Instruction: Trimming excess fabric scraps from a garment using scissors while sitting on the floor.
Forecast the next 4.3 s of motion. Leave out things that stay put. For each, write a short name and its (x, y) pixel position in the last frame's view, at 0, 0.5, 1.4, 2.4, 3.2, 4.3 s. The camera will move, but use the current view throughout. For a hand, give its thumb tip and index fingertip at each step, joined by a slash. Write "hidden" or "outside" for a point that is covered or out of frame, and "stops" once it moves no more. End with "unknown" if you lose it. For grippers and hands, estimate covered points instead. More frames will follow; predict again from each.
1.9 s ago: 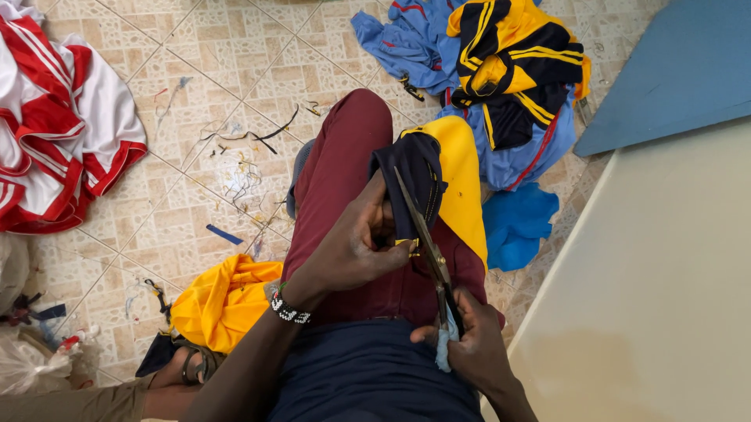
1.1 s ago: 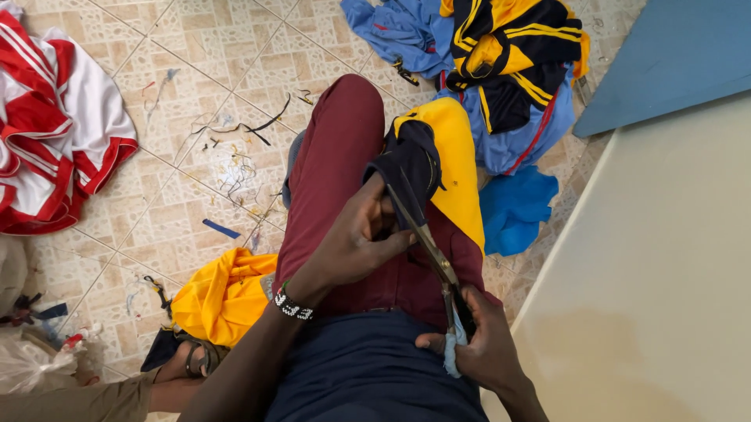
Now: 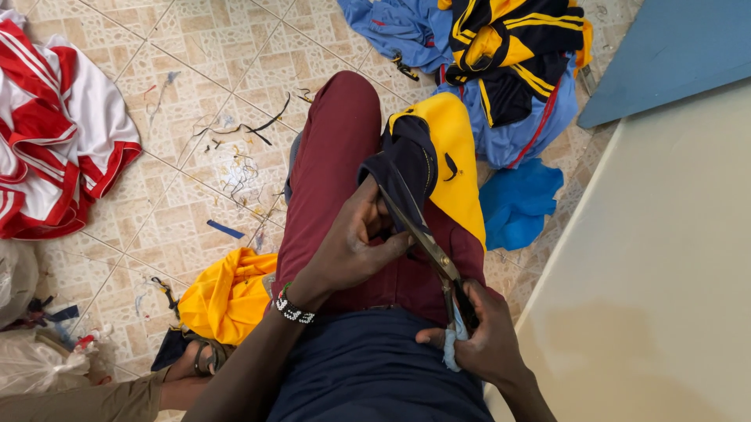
large metal scissors with cloth-wrapped handle: (445, 263) (443, 267) (444, 268) (457, 273) (528, 224) (491, 232)
yellow and navy jersey: (432, 166) (431, 166) (430, 166) (433, 166) (450, 186) (397, 182)
left hand: (413, 244)/(414, 185) (405, 250)/(406, 184) (406, 241)/(404, 205) (408, 254)/(407, 199) (395, 177)/(399, 148) (312, 159)/(312, 125)
right hand: (414, 339)/(461, 321) (419, 335)/(457, 323) (424, 343)/(461, 329) (439, 338)/(462, 323) (497, 282)/(505, 279) (470, 299)/(481, 279)

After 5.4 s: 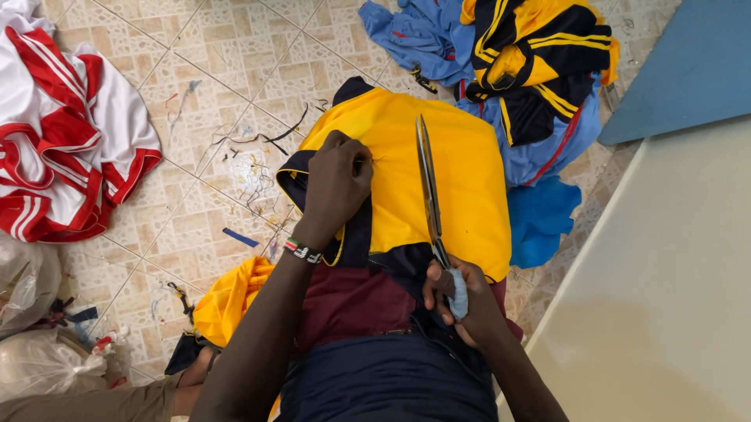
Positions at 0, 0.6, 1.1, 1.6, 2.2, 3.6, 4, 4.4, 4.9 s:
large metal scissors with cloth-wrapped handle: (434, 229) (405, 242) (391, 222) (413, 209) (428, 212) (430, 235) (411, 244) (389, 224) (391, 210)
left hand: (368, 165)/(367, 155) (361, 158)/(360, 152) (355, 161)/(356, 156) (264, 172)/(249, 204) (381, 164)/(378, 164) (382, 157)/(381, 153) (366, 144)/(368, 142) (351, 136)/(353, 141) (336, 232)/(337, 198)
right hand: (435, 269)/(426, 270) (449, 278)/(435, 304) (432, 249)/(414, 274) (452, 241)/(425, 269) (467, 244)/(434, 269) (468, 274)/(440, 297) (458, 276)/(435, 304) (419, 248)/(405, 266) (434, 234)/(407, 262)

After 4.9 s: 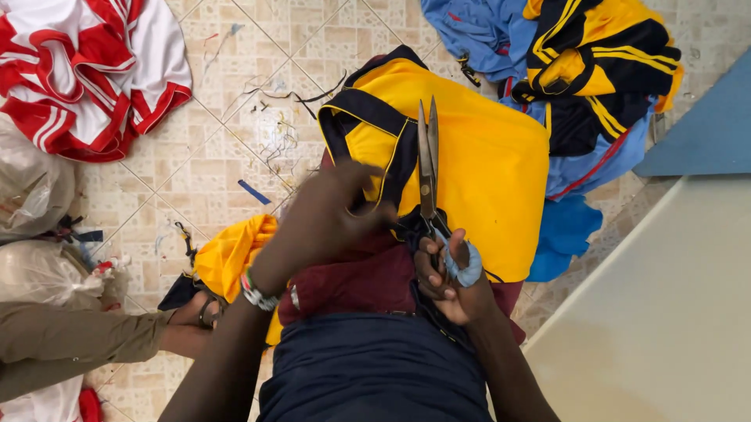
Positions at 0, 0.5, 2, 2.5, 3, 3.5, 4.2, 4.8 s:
large metal scissors with cloth-wrapped handle: (427, 192) (432, 191) (435, 252) (432, 260) (429, 255) (431, 122) (392, 119) (417, 120)
yellow and navy jersey: (448, 164) (454, 167) (457, 174) (448, 172) (454, 176) (465, 159) (451, 149) (455, 157)
left hand: (371, 203)/(378, 168) (366, 199)/(375, 203) (375, 148)/(383, 143) (357, 174)/(368, 164) (346, 168)/(354, 164) (338, 170)/(343, 168) (365, 202)/(363, 192) (356, 189)/(366, 184)
right hand: (468, 225)/(433, 248) (468, 229)/(436, 250) (469, 343)/(453, 326) (500, 333)/(449, 328) (458, 330)/(453, 328) (389, 195)/(422, 173) (396, 191)/(414, 174) (384, 198)/(411, 186)

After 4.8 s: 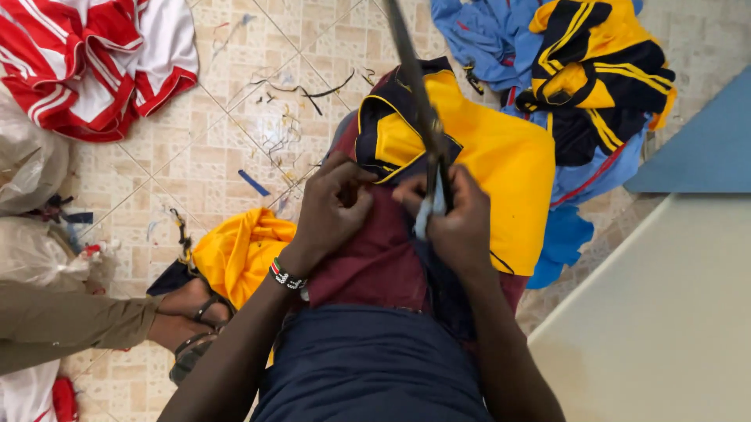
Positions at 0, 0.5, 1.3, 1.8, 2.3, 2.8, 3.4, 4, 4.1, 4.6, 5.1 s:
large metal scissors with cloth-wrapped handle: (431, 127) (439, 139) (466, 177) (483, 259) (474, 278) (455, 290) (452, 294) (440, 281) (438, 279) (424, 272) (423, 272)
yellow and navy jersey: (464, 164) (463, 168) (469, 183) (465, 187) (470, 190) (470, 193) (472, 189) (472, 194) (471, 193) (467, 189) (465, 189)
left hand: (364, 189)/(374, 185) (383, 191)/(371, 152) (398, 198)/(402, 193) (397, 209)/(405, 201) (404, 207)/(413, 194) (395, 211)/(400, 209) (393, 198)/(398, 199) (389, 180)/(392, 180) (384, 181)/(388, 179) (365, 174)/(372, 167) (365, 175)/(372, 169)
right hand: (393, 199)/(419, 189) (405, 200)/(428, 201) (418, 236)/(446, 236) (475, 344)/(483, 329) (482, 353)/(476, 345) (504, 368)/(483, 365) (506, 362)/(485, 360) (498, 339)/(471, 348) (495, 336)/(469, 340) (473, 330)/(455, 341) (471, 326)/(455, 340)

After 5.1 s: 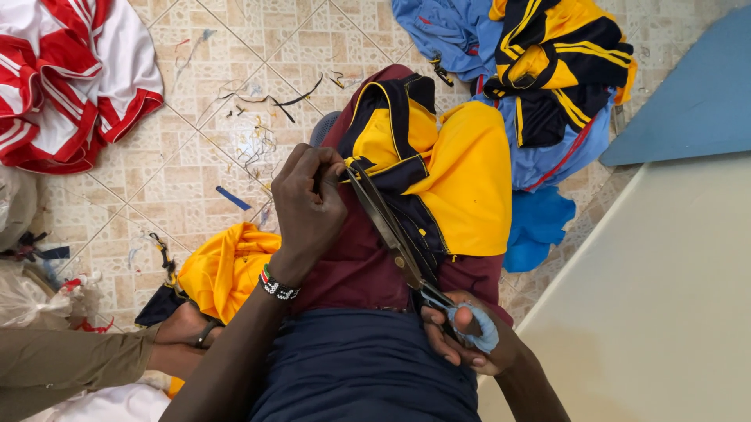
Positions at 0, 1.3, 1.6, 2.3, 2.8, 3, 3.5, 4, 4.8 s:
large metal scissors with cloth-wrapped handle: (405, 260) (469, 250) (472, 254) (431, 243) (437, 244) (433, 237) (434, 228) (431, 237) (419, 219)
yellow and navy jersey: (437, 173) (445, 177) (444, 175) (442, 187) (452, 193) (449, 188) (444, 180) stops
left hand: (334, 169)/(340, 162) (302, 183)/(254, 139) (347, 162)/(333, 146) (341, 179)/(330, 181) (390, 121)/(397, 114) (374, 116)/(383, 110) (360, 140)/(364, 132) (362, 147)/(366, 138) (338, 145)/(344, 139)
right hand: (457, 307)/(443, 323) (491, 324)/(472, 317) (482, 304)/(466, 312) (443, 296)/(434, 305) (441, 291)/(433, 300) (435, 283)/(426, 290) (441, 281)/(434, 294) (458, 293)/(445, 307) (444, 268)/(429, 280)

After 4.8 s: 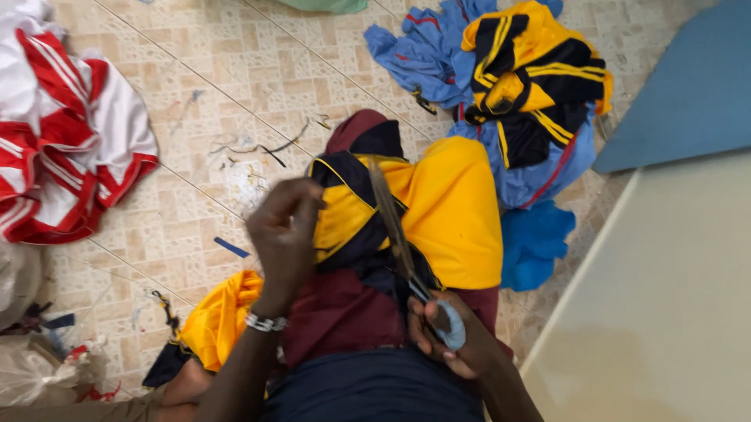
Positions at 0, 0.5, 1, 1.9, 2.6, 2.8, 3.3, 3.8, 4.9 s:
large metal scissors with cloth-wrapped handle: (402, 254) (430, 247) (511, 246) (507, 239) (483, 236) (485, 235) (542, 198) (488, 214) (403, 255)
yellow and navy jersey: (417, 217) (405, 218) (411, 220) (436, 235) (437, 246) (440, 248) (495, 175) (453, 204) (428, 204)
left hand: (314, 197)/(318, 191) (281, 198)/(277, 211) (315, 234)/(305, 226) (447, 387)/(452, 369) (422, 210)/(392, 196) (433, 176)/(423, 175) (525, 105)/(501, 96) (400, 230)/(413, 190) (373, 244)/(369, 227)
right hand: (431, 301)/(419, 314) (447, 285)/(431, 298) (505, 304)/(488, 302) (478, 278)/(481, 280) (467, 273)/(468, 280) (475, 270)/(469, 275) (495, 236)/(507, 247) (455, 271)/(470, 272) (407, 310)/(413, 315)

